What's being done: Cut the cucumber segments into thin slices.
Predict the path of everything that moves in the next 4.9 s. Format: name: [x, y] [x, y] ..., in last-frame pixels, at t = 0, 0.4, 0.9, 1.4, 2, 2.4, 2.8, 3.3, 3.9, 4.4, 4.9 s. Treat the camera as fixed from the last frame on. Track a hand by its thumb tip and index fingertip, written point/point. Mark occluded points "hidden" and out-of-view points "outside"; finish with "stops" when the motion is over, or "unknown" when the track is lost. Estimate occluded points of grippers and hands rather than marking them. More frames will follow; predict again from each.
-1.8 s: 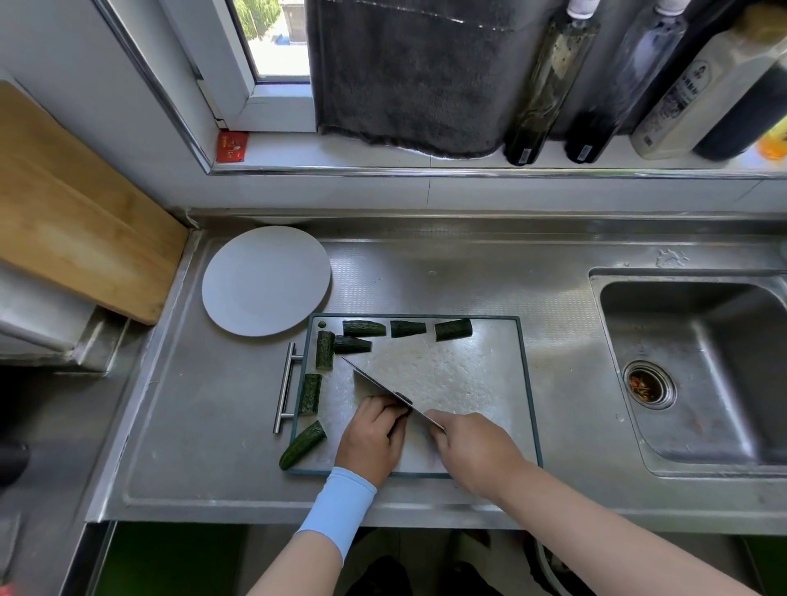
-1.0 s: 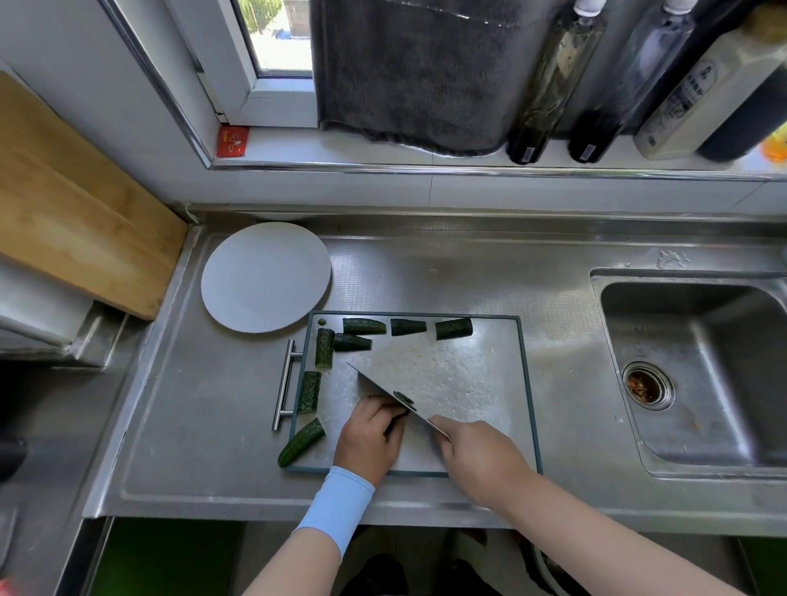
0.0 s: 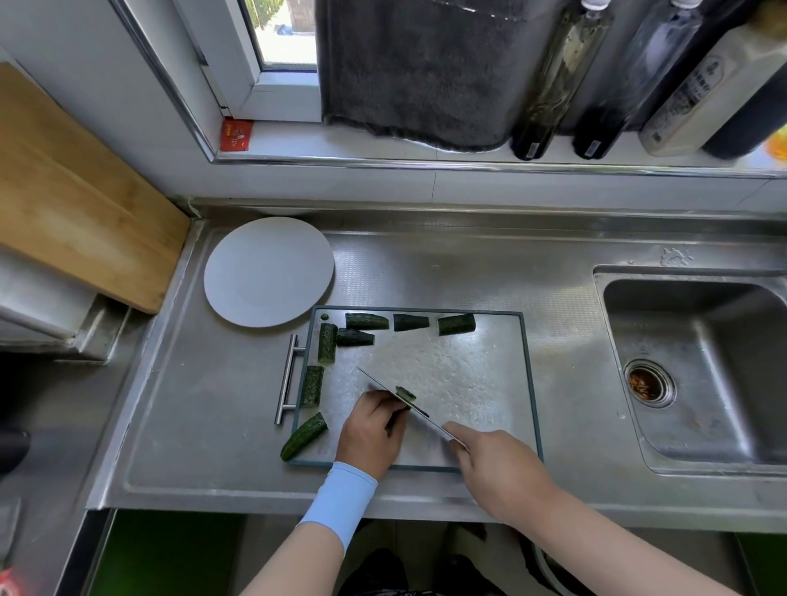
steel cleaver: [412, 407] [390, 390] [408, 405] [397, 396] [402, 405] [408, 407] [385, 388] [406, 409] [390, 392] [400, 407] [400, 404]
right hand: [460, 437]/[447, 439] [429, 415]/[414, 413] [455, 436]/[439, 431] [439, 425]/[424, 424] [449, 436]/[436, 437] [455, 439]/[441, 440] [425, 413]/[408, 412] [454, 442]/[438, 440] [432, 422]/[413, 421] [446, 436]/[431, 439] [443, 436]/[429, 445]

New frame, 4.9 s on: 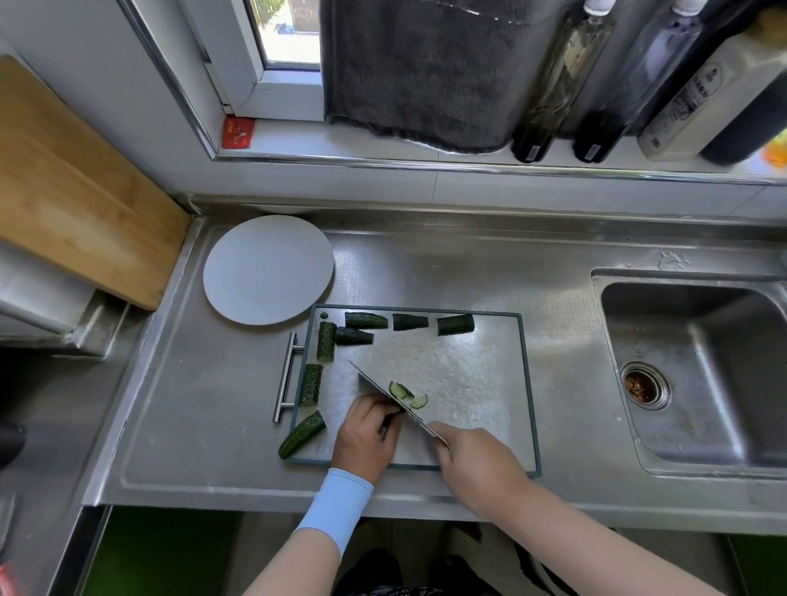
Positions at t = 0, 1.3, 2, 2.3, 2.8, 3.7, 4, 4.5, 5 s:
steel cleaver: [398, 403] [389, 399] [405, 416] [401, 412] [381, 393] [392, 405] [377, 392] [399, 417] [389, 406]
right hand: [441, 435]/[427, 444] [435, 432]/[418, 437] [449, 447]/[437, 448] [446, 444]/[433, 449] [421, 423]/[408, 427] [435, 440]/[420, 446] [419, 423]/[408, 432] [445, 448]/[431, 447] [433, 441]/[421, 448]

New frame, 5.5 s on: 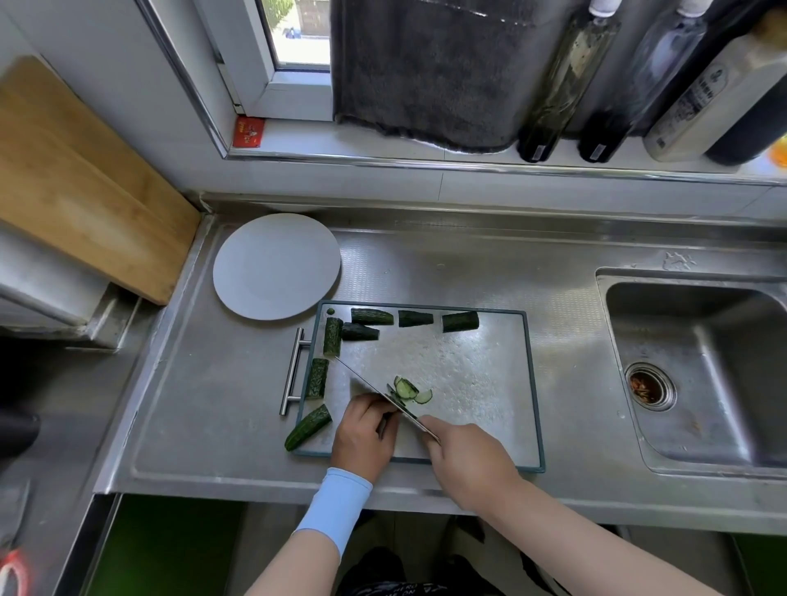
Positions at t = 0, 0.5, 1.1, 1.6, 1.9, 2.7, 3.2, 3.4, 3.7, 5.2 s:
steel cleaver: [387, 398] [401, 411] [379, 395] [400, 413] [388, 400] [400, 417] [381, 400] [378, 399] [386, 409] [398, 420]
right hand: [430, 431]/[419, 435] [445, 444]/[434, 449] [420, 425]/[412, 432] [443, 445]/[429, 441] [429, 432]/[424, 448] [442, 447]/[431, 449] [427, 432]/[418, 445] [423, 431]/[413, 440] [432, 439]/[423, 446] [441, 449]/[432, 461]

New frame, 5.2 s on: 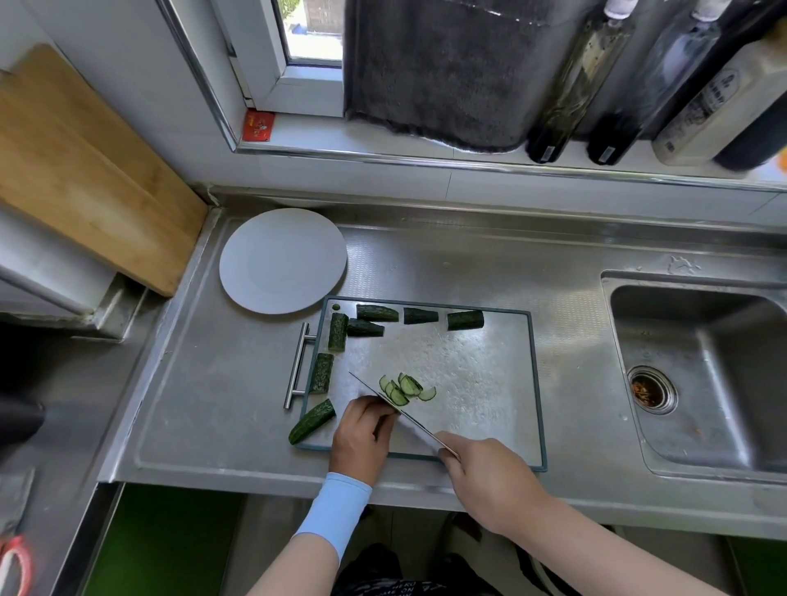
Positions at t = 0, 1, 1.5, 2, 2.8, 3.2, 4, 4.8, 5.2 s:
steel cleaver: [403, 415] [392, 407] [397, 414] [379, 396] [393, 411] [375, 394] [393, 411] [388, 408] [394, 412]
right hand: [445, 446]/[436, 457] [433, 440]/[428, 453] [437, 446]/[430, 458] [421, 431]/[418, 447] [433, 443]/[439, 469] [415, 426]/[416, 448] [432, 443]/[430, 463] [429, 438]/[432, 461] [434, 443]/[437, 470]

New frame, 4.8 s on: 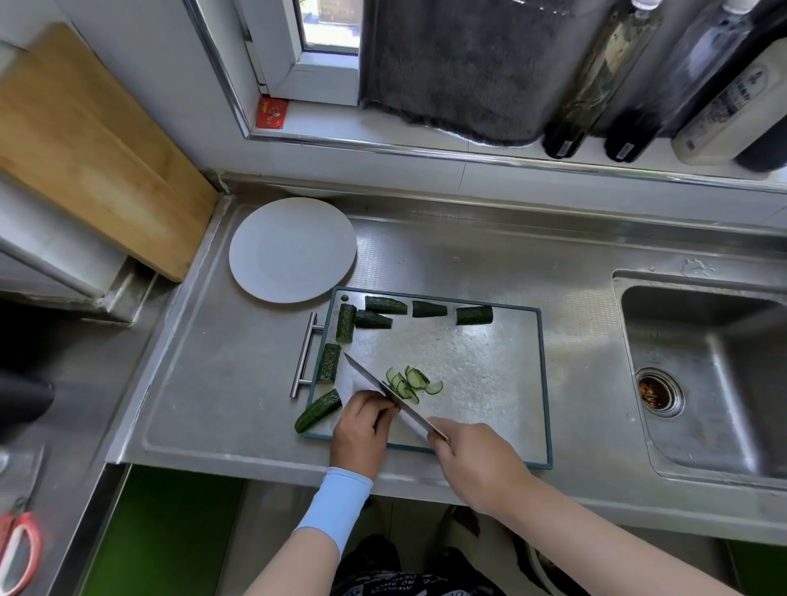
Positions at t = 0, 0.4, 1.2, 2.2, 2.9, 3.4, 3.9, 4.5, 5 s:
steel cleaver: [396, 399] [401, 404] [387, 392] [381, 386] [398, 403] [395, 401] [389, 395] [384, 391] [410, 361]
left hand: [393, 407]/[391, 406] [392, 407]/[391, 407] [389, 412]/[392, 407] [387, 414]/[392, 412] [389, 410]/[390, 405] [389, 410]/[390, 406] [388, 411]/[390, 408] [387, 414]/[389, 413] [393, 392]/[400, 387]
right hand: [436, 431]/[439, 454] [440, 436]/[443, 463] [424, 424]/[426, 448] [417, 423]/[415, 442] [436, 435]/[440, 463] [435, 432]/[443, 461] [427, 427]/[434, 455] [420, 423]/[415, 441] [443, 392]/[451, 419]

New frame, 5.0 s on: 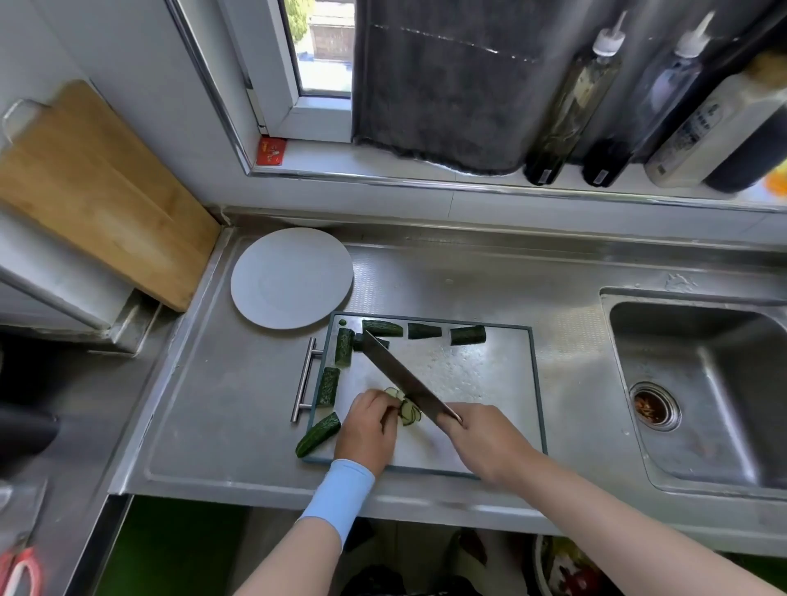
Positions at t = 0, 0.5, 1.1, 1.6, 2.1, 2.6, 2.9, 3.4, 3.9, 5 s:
steel cleaver: [407, 381] [440, 366] [458, 404] [438, 414] [437, 407] [432, 390] [461, 371] [483, 374] [457, 412] [538, 345]
pile of thin cucumber slices: [406, 409] [423, 408] [428, 407] [439, 392] [428, 390] [411, 408] [413, 398] [449, 395] [458, 380] [458, 380]
left hand: [392, 413]/[399, 408] [416, 402]/[420, 399] [407, 392]/[429, 402] [441, 387]/[437, 374] [403, 387]/[447, 390] [319, 343]/[338, 331] [411, 422]/[386, 374] [428, 387]/[428, 354] [381, 375]/[398, 354] [476, 321]/[470, 315]
right hand: [439, 410]/[448, 437] [463, 395]/[474, 412] [477, 408]/[463, 397] [476, 411]/[466, 409] [467, 406]/[454, 400] [484, 404]/[484, 417] [494, 405]/[496, 425] [514, 410]/[509, 430] [496, 443]/[496, 466] [560, 386]/[548, 400]

